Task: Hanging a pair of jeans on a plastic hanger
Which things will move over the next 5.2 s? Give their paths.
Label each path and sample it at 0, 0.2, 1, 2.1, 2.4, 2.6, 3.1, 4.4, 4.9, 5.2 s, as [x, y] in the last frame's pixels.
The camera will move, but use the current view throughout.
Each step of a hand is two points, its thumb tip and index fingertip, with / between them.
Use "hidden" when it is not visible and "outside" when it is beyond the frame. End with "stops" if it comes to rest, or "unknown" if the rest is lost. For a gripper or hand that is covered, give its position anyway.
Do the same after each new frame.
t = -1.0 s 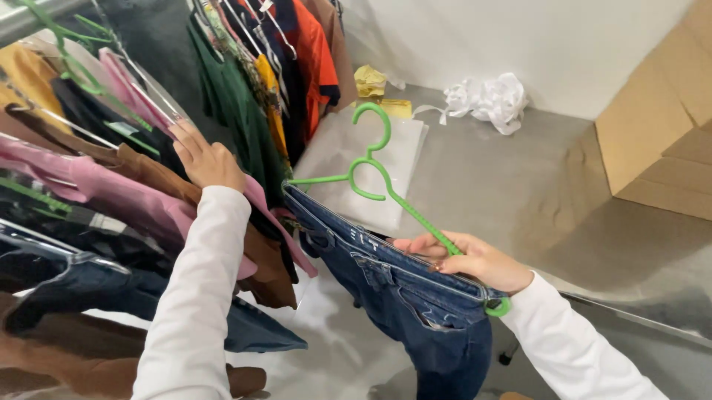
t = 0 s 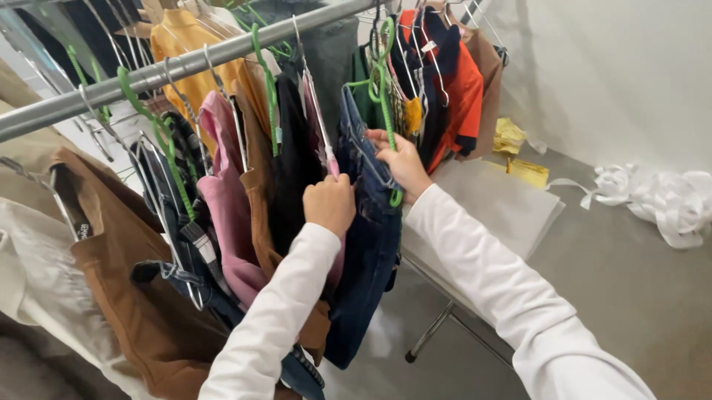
dark blue jeans: [367, 239] [380, 210] [390, 216] [410, 260] stops
green plastic hanger: [380, 89] [384, 51] [337, 70] [362, 102] stops
pink top on a wire hanger: [333, 183] [336, 186] [361, 218] [379, 219] stops
left hand: [352, 189]/[343, 188] [347, 195]/[344, 186] [363, 201]/[371, 175] [466, 292]/[458, 292] [520, 327]/[510, 329] [540, 328]/[540, 330] [542, 319]/[546, 309] [529, 320]/[531, 298] stops
right hand: [375, 159]/[367, 133] [381, 120]/[370, 95] [361, 135]/[339, 119] [513, 305]/[507, 297] [589, 376]/[582, 366] outside/[637, 398] outside outside outside outside

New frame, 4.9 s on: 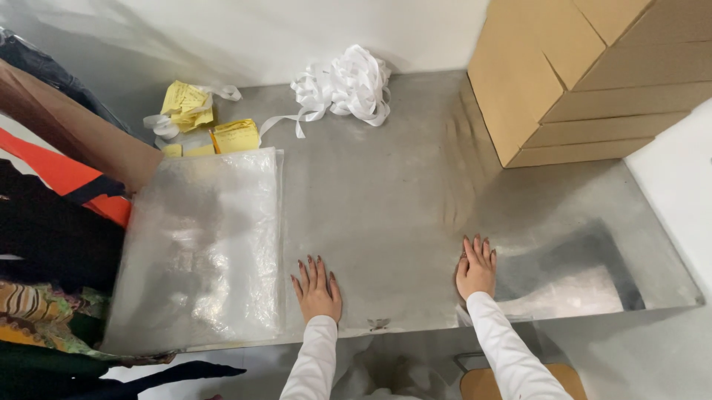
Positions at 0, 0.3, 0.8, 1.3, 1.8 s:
left hand: [333, 276]/[321, 255] [332, 276]/[318, 252] [332, 253]/[316, 239] [253, 370]/[267, 372] outside
right hand: [464, 256]/[464, 235] [464, 252]/[467, 232] [477, 241]/[478, 228] [423, 279]/[425, 287] outside

